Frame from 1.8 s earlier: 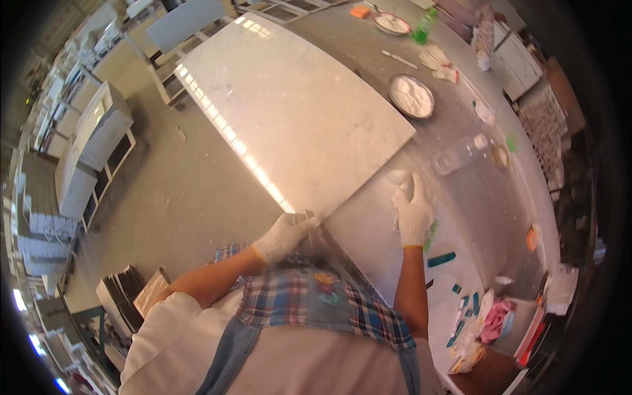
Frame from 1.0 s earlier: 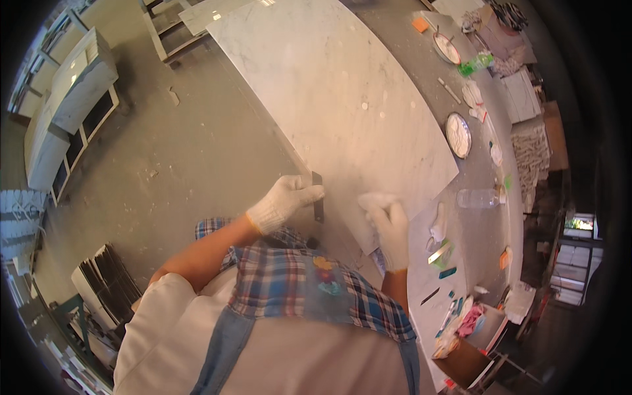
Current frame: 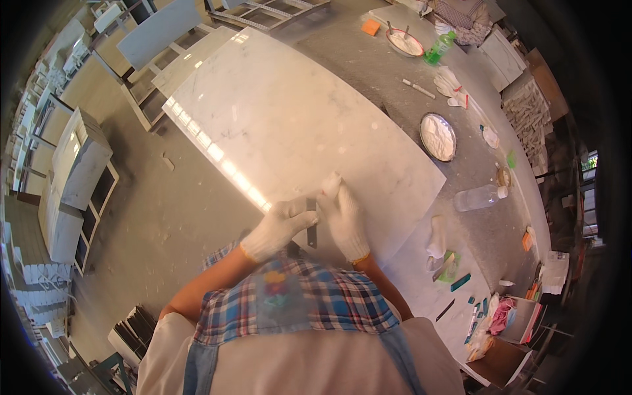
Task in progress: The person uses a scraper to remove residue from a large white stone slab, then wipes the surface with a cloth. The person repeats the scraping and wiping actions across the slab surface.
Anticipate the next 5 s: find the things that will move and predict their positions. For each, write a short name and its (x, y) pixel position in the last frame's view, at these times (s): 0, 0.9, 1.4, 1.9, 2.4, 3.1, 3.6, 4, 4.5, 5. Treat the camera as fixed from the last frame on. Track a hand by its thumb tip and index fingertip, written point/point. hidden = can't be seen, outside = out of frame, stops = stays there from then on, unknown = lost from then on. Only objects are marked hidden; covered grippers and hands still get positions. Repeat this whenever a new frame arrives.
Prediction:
small white squeeze bottle: (332, 186) (385, 143) (384, 142) (384, 141) (383, 142) (355, 167) (355, 166) (361, 152) (356, 142) (360, 151)
flat metal scraper blade: (311, 222) (263, 178) stops
left hand: (316, 215)/(320, 206) (260, 171)/(268, 181) stops
right hand: (322, 196)/(331, 178) (386, 148)/(390, 149) (386, 147)/(389, 146) (385, 147)/(387, 146) (385, 147)/(388, 148) (355, 173)/(359, 167) (357, 174)/(361, 168) (359, 158)/(366, 154) (357, 148)/(363, 144) (359, 157)/(364, 153)

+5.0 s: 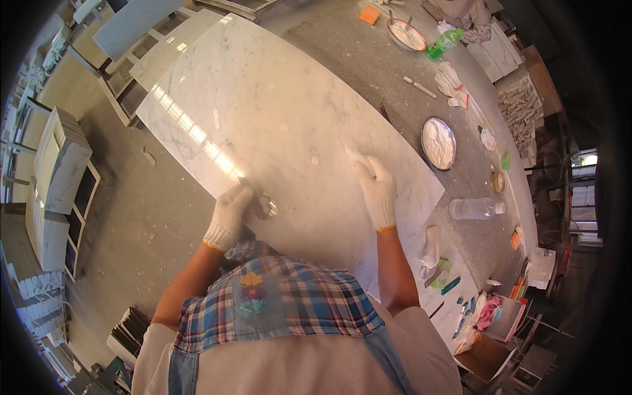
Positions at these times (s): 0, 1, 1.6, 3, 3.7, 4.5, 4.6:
small white squeeze bottle: (357, 158) (329, 172) (352, 168) (302, 142) (300, 141) (287, 195) (284, 197)
flat metal scraper blade: (253, 196) (253, 196) (253, 196) (257, 198) (257, 198) (270, 198) (270, 199)
left hand: (250, 187)/(259, 196) (250, 187)/(258, 196) (250, 187)/(259, 195) (256, 192)/(265, 193) (257, 194)/(266, 195) (263, 201)/(268, 185) (262, 202)/(268, 186)
right hand: (356, 166)/(361, 159) (333, 184)/(339, 173) (350, 175)/(352, 166) (306, 152)/(314, 143) (303, 153)/(312, 146) (290, 202)/(291, 187) (288, 206)/(289, 190)

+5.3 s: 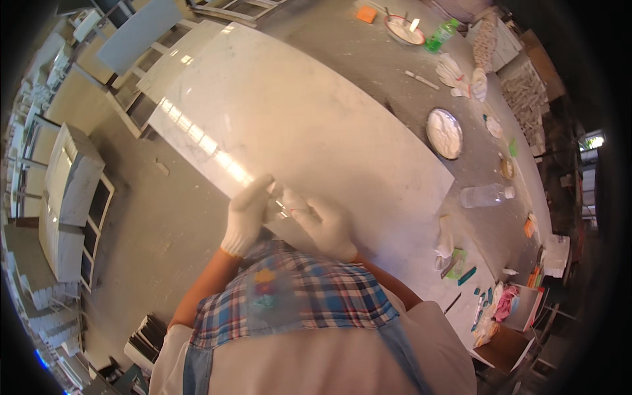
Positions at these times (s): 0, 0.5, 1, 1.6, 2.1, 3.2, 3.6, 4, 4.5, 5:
small white squeeze bottle: (292, 199) (291, 195) (279, 190) (289, 202) (273, 206) (262, 193) (258, 192) stops
flat metal scraper blade: (272, 193) (274, 191) (278, 195) (296, 194) (362, 179) (362, 171) (348, 162) (336, 129) (319, 143) (388, 149)
left hand: (264, 192)/(272, 182) (278, 198)/(285, 187) (285, 198)/(290, 194) (289, 208)/(298, 208) (271, 213)/(277, 216) (274, 198)/(275, 185) (269, 193)/(275, 188) (269, 192)/(275, 188) (271, 194)/(275, 187) (268, 189)/(276, 190)
right hand: (294, 209)/(294, 202) (295, 209)/(295, 196) (299, 202)/(297, 199) (292, 221)/(283, 211) (361, 190)/(351, 194) (360, 183)/(368, 171) (344, 177)/(346, 175) (332, 140)/(324, 148) (318, 149)/(314, 155) (390, 160)/(387, 167)

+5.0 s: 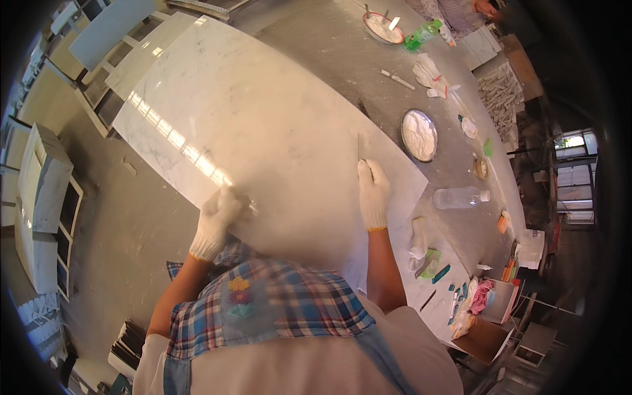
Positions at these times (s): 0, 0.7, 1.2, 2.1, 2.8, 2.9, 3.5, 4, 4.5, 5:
flat metal scraper blade: (360, 152) (362, 135) (357, 138) (354, 142) (330, 160) (329, 160) (323, 166) stops
right hand: (363, 163)/(359, 170) (363, 143)/(367, 130) (356, 143)/(359, 133) (355, 150)/(356, 140) (336, 171)/(337, 154) (335, 170)/(334, 154) (331, 178)/(329, 166) stops

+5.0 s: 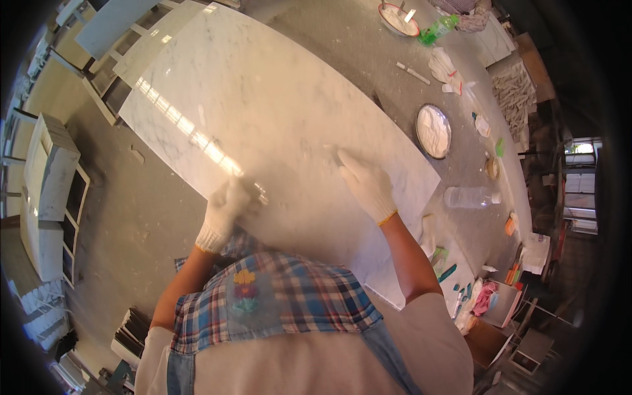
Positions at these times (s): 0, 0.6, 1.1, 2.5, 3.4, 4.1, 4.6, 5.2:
flat metal scraper blade: (335, 157) (338, 165) (327, 159) (317, 151) (342, 123) (333, 119) (332, 124) (331, 125)
right hand: (344, 171)/(341, 155) (343, 178)/(338, 160) (334, 175)/(330, 156) (321, 161)/(317, 155) (346, 134)/(347, 125) (339, 127)/(336, 114) (339, 132)/(333, 120) (338, 134)/(332, 123)

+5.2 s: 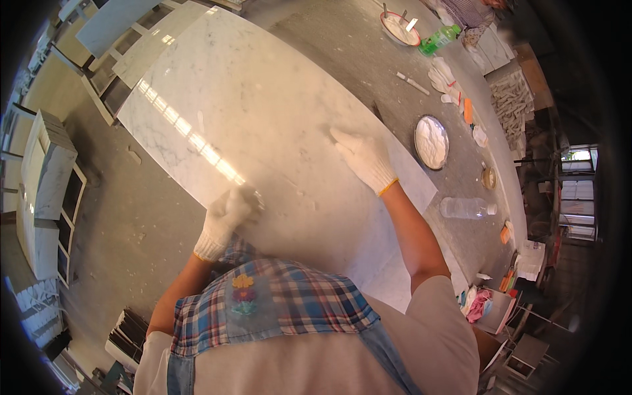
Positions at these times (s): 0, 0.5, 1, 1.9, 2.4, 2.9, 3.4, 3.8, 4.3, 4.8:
small white squeeze bottle: (235, 199) (235, 200) (235, 199) (235, 201) (235, 194) (237, 179) (240, 190) (241, 190) (242, 189) (241, 184)
flat metal scraper blade: (330, 135) (337, 130) (320, 159) (330, 133) (312, 155) (294, 134) (281, 126) (275, 152) (279, 128) (310, 143)
left hand: (248, 205)/(252, 193) (248, 205)/(253, 193) (248, 205)/(252, 193) (249, 207)/(254, 193) (246, 206)/(243, 185) (246, 186)/(239, 169) (247, 197)/(245, 180) (249, 198)/(244, 178) stops
right hand: (337, 144)/(331, 133) (341, 143)/(336, 130) (333, 166)/(328, 153) (337, 146)/(333, 131) (320, 170)/(315, 151) (302, 145)/(301, 132) (289, 140)/(285, 125) (289, 159)/(279, 142) (285, 134)/(275, 124) (315, 155)/(315, 132)

